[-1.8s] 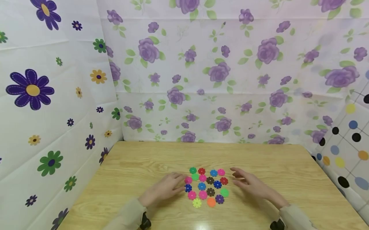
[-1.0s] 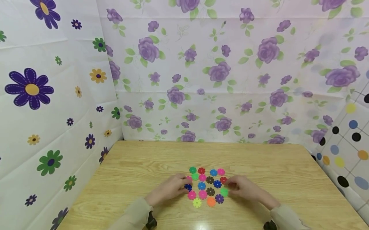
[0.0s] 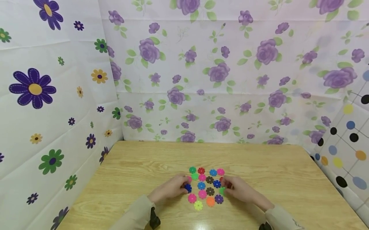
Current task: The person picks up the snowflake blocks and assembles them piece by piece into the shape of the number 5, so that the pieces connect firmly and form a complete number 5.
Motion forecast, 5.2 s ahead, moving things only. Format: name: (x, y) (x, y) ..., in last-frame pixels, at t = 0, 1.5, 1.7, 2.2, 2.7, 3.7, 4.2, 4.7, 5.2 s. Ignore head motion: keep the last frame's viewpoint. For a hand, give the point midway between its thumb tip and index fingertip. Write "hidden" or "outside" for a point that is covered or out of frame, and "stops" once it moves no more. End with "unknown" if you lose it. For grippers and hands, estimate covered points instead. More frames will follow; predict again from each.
dark blue snowflake block: (188, 188) (203, 184) (204, 184) (205, 184) (205, 182) (197, 182) (201, 184) stops
light green snowflake block: (223, 191) (211, 184) (211, 184) (210, 183) (211, 182) (216, 177) (212, 182) stops
left hand: (187, 187) (200, 181) (201, 181) (201, 180) (202, 179) (195, 178) (199, 180) stops
right hand: (220, 187) (210, 181) (210, 180) (209, 182) (213, 180) (214, 174) (208, 178) stops

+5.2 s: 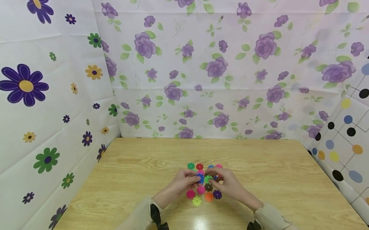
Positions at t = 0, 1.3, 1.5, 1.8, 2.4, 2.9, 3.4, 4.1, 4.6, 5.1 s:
dark blue snowflake block: (200, 178) (198, 177) (197, 177) (194, 177) (194, 178) (194, 177) (193, 172) (193, 174) (196, 173) (199, 170)
light green snowflake block: (208, 180) (204, 178) (203, 177) (200, 177) (200, 178) (201, 178) (200, 173) (200, 175) (203, 174) (206, 172)
brown snowflake block: (208, 187) (208, 187) (208, 187) (208, 187) (208, 187) (208, 187) (208, 175) (207, 174) (209, 173) (212, 171)
right hand: (203, 175) (207, 176) (208, 179) (208, 184) (204, 184) (204, 183) (205, 173) (205, 171) (205, 170) (210, 168)

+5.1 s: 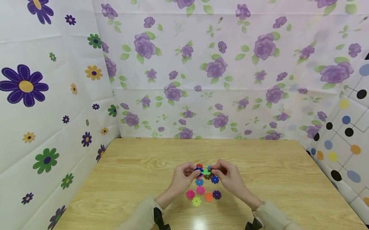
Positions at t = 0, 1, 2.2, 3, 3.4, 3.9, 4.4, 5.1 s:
dark blue snowflake block: (199, 171) (198, 168) (190, 171) (185, 170) stops
light green snowflake block: (206, 172) (204, 169) (197, 172) (192, 171) stops
brown snowflake block: (212, 171) (210, 169) (203, 172) (198, 172) stops
right hand: (209, 168) (208, 166) (206, 168) (212, 174) (214, 178) (212, 178) (212, 179) (210, 175)

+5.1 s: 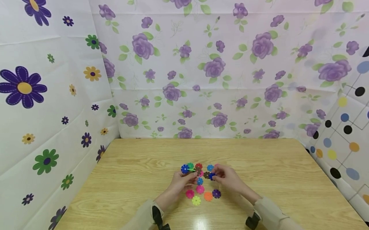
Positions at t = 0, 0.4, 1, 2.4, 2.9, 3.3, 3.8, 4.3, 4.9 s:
dark blue snowflake block: (185, 169) (187, 169) (188, 168) (186, 164) (187, 165) (187, 164) (184, 165) (179, 164) (180, 158)
light green snowflake block: (191, 170) (194, 170) (195, 170) (193, 166) (193, 167) (194, 166) (191, 165) (186, 164) (187, 160)
brown snowflake block: (198, 171) (200, 172) (201, 172) (199, 167) (200, 167) (200, 167) (197, 166) (193, 166) (193, 163)
dark blue snowflake block: (212, 176) (210, 176) (208, 175) (205, 170) (205, 169) (206, 167) (204, 167) (199, 166) (199, 165)
left hand: (195, 171) (197, 172) (198, 172) (196, 169) (198, 169) (201, 171) (202, 168) (197, 167) (197, 166)
right hand: (209, 174) (208, 173) (205, 172) (203, 169) (203, 169) (204, 167) (203, 166) (214, 162) (219, 172)

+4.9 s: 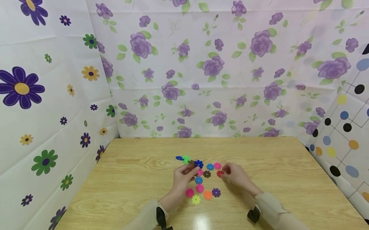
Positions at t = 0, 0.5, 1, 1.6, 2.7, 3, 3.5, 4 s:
dark blue snowflake block: (179, 158) (180, 160) (179, 160) (181, 161) (179, 162) (178, 163) (184, 170) (190, 177)
light green snowflake block: (186, 160) (187, 161) (186, 162) (188, 162) (186, 163) (186, 164) (191, 169) (195, 173)
brown snowflake block: (192, 162) (192, 164) (192, 164) (194, 165) (193, 165) (192, 165) (198, 167) (202, 170)
dark blue snowflake block: (198, 164) (198, 165) (197, 166) (199, 167) (200, 165) (199, 165) (204, 167) (208, 168)
red snowflake block: (220, 173) (220, 174) (215, 171) (208, 169) (207, 169) (206, 167) (210, 167) (213, 165)
left hand: (196, 165) (197, 165) (195, 165) (197, 167) (197, 166) (196, 166) (197, 172) (187, 174)
right hand: (219, 171) (218, 173) (212, 169) (205, 168) (205, 170) (205, 165) (207, 164) (211, 162)

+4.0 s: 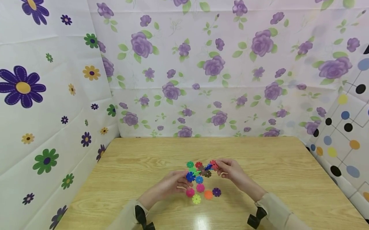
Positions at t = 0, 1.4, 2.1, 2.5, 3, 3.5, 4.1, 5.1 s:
dark blue snowflake block: (190, 176) (192, 178) (190, 177) (191, 176) (195, 178) (198, 179) (198, 179) (191, 178)
brown snowflake block: (202, 170) (197, 166) (193, 164) (193, 164) (197, 165) (198, 166) (199, 165) (193, 164)
dark blue snowflake block: (208, 167) (200, 159) (194, 158) (194, 159) (197, 160) (198, 161) (199, 159) (193, 158)
red snowflake block: (214, 165) (202, 154) (195, 151) (194, 153) (197, 154) (198, 156) (199, 153) (195, 152)
purple snowflake block: (217, 192) (215, 192) (217, 192) (213, 188) (208, 182) (205, 179) (204, 179) (197, 178)
left hand: (188, 174) (191, 179) (190, 176) (190, 176) (194, 177) (197, 178) (196, 177) (190, 176)
right hand: (211, 161) (211, 188) (213, 191) (210, 185) (204, 180) (201, 176) (202, 177) (202, 181)

